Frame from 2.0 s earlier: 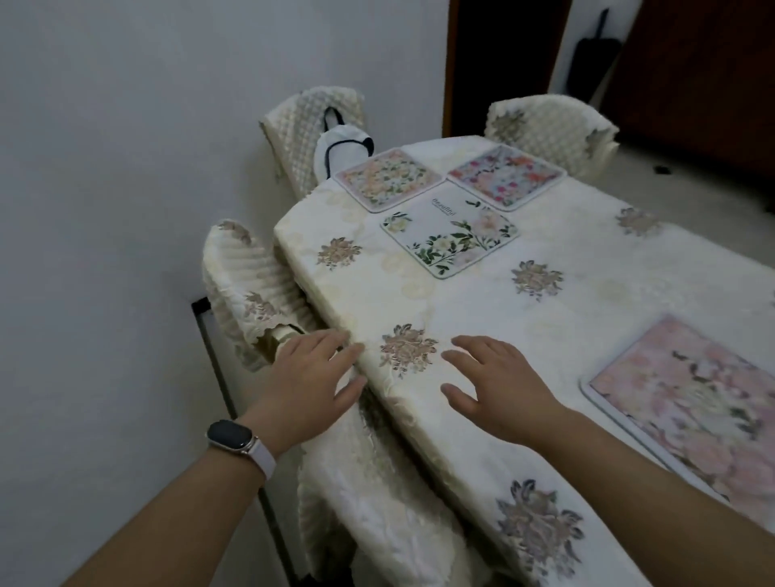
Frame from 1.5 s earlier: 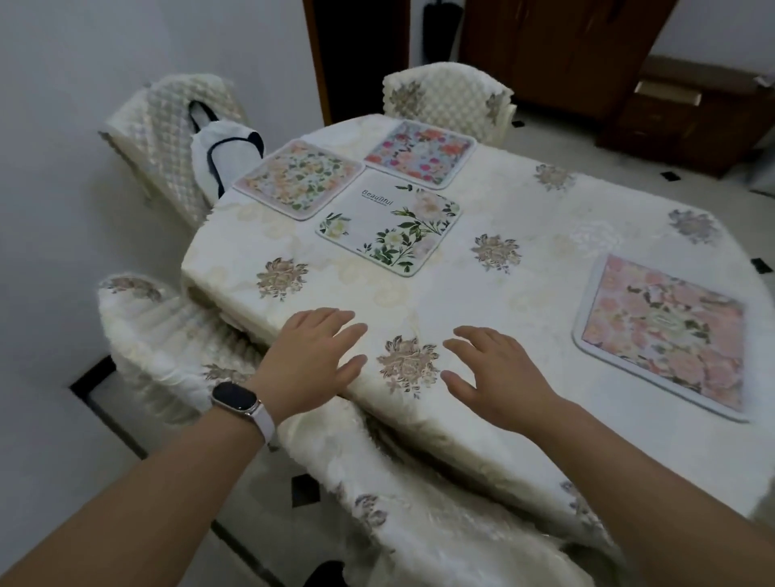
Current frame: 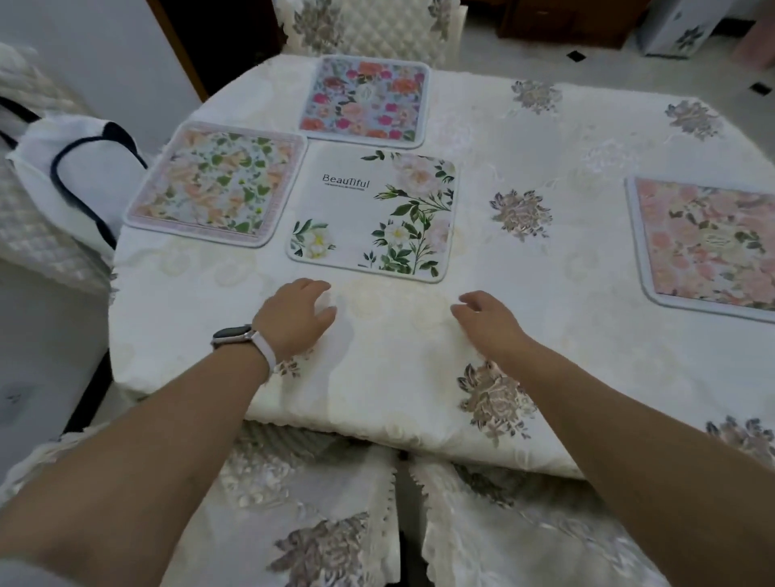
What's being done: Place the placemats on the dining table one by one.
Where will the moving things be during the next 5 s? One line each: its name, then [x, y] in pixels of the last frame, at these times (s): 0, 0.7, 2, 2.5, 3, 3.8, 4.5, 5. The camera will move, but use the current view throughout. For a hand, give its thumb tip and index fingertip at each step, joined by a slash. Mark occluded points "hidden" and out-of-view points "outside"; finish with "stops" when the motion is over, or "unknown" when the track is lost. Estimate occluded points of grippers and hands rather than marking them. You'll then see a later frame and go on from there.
white floral placemat with 'Beautiful' text: [374, 208] [377, 212] [557, 349] [559, 357] [552, 348] stops
left hand: [331, 306]/[326, 284] [296, 241]/[293, 239] [474, 380]/[467, 367] [468, 383]/[455, 362] [523, 359]/[508, 315] [518, 278]/[495, 245] [522, 380]/[500, 334] [553, 386]/[546, 347]
right hand: [454, 304]/[459, 297] [445, 254]/[444, 261] [662, 454]/[662, 454] [670, 448]/[685, 457] [547, 374]/[555, 334] [563, 286]/[580, 258] [574, 398]/[589, 358] [556, 398]/[557, 358]

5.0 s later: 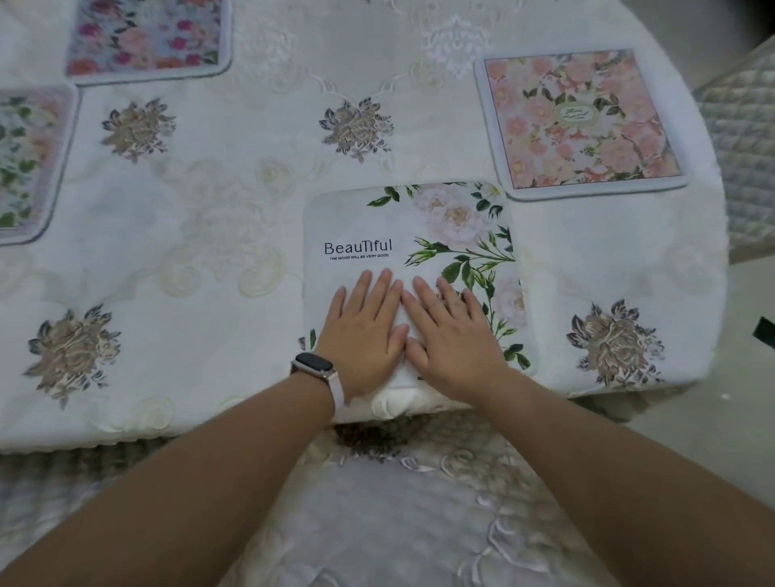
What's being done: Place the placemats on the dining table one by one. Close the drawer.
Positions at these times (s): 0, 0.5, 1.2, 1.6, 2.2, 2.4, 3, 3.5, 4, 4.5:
left hand: [402, 321]/[395, 278] [395, 207]/[388, 173] [367, 315]/[339, 263] [392, 383]/[381, 327] [384, 396]/[372, 326] [429, 361]/[422, 293] [695, 347]/[681, 295] outside outside outside
right hand: [407, 333]/[408, 288] [407, 212]/[407, 177] [449, 301]/[455, 256] [444, 365]/[450, 311] [548, 335]/[543, 293] [582, 340]/[578, 302] outside outside outside outside

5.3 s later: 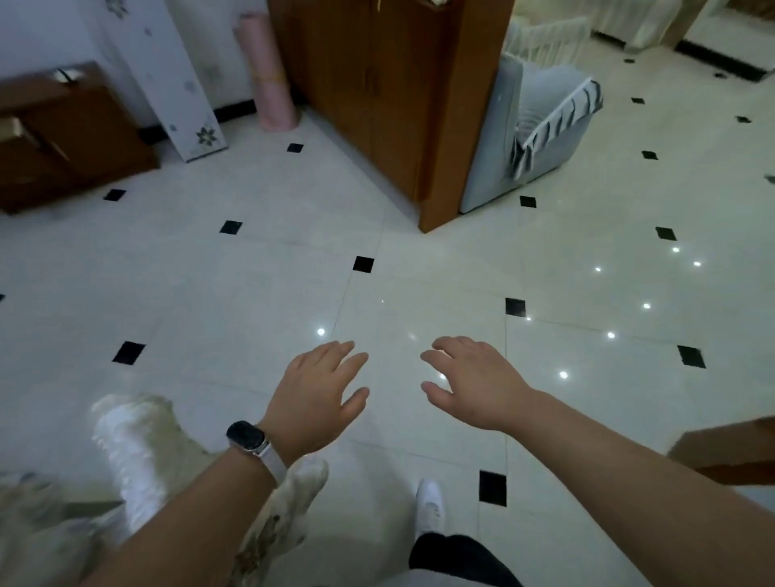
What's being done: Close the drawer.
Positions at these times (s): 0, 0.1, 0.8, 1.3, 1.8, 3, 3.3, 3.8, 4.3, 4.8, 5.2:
left hand: [361, 391]/[357, 361] [364, 360]/[358, 334] [273, 242]/[267, 233] [164, 153]/[161, 149] [81, 129]/[74, 131] outside outside outside outside outside outside
right hand: [428, 383]/[428, 359] [427, 338]/[425, 321] [312, 213]/[312, 204] [206, 123]/[212, 121] [142, 106]/[142, 106] outside outside outside outside outside outside

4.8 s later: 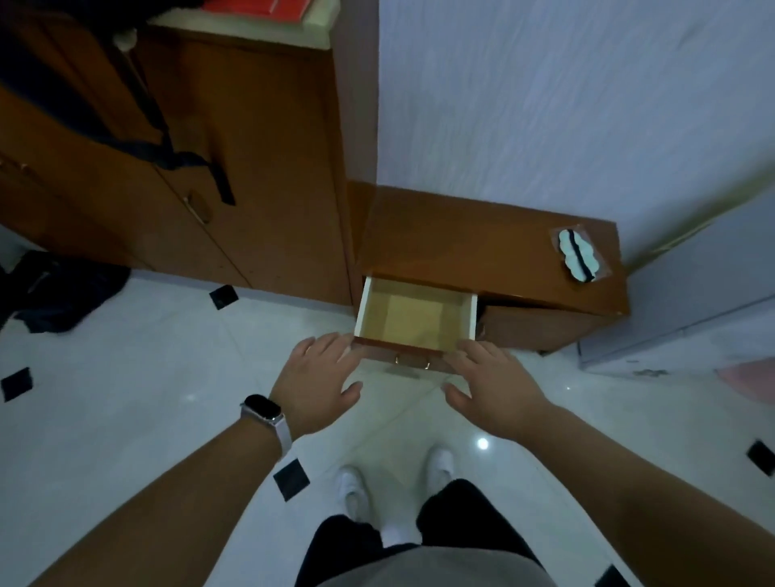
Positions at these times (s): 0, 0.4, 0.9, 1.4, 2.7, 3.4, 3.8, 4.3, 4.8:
wooden drawer with white sides and metal handle: [415, 321] [415, 321] [415, 321] [417, 321] [420, 311] [419, 301] stops
left hand: [356, 386]/[354, 358] [367, 349]/[364, 333] [388, 349]/[385, 332] [392, 348]/[386, 330] [402, 321]/[396, 280] [399, 297]/[390, 265] [396, 289]/[390, 263] [394, 284]/[389, 262] [407, 284]/[410, 259]
right hand: [446, 386]/[449, 365] [440, 355]/[445, 345] [437, 355]/[441, 336] [429, 355]/[438, 336] [432, 324]/[448, 289] [437, 304]/[451, 275] [438, 295]/[451, 272] [440, 291]/[451, 272] [445, 292]/[454, 274]

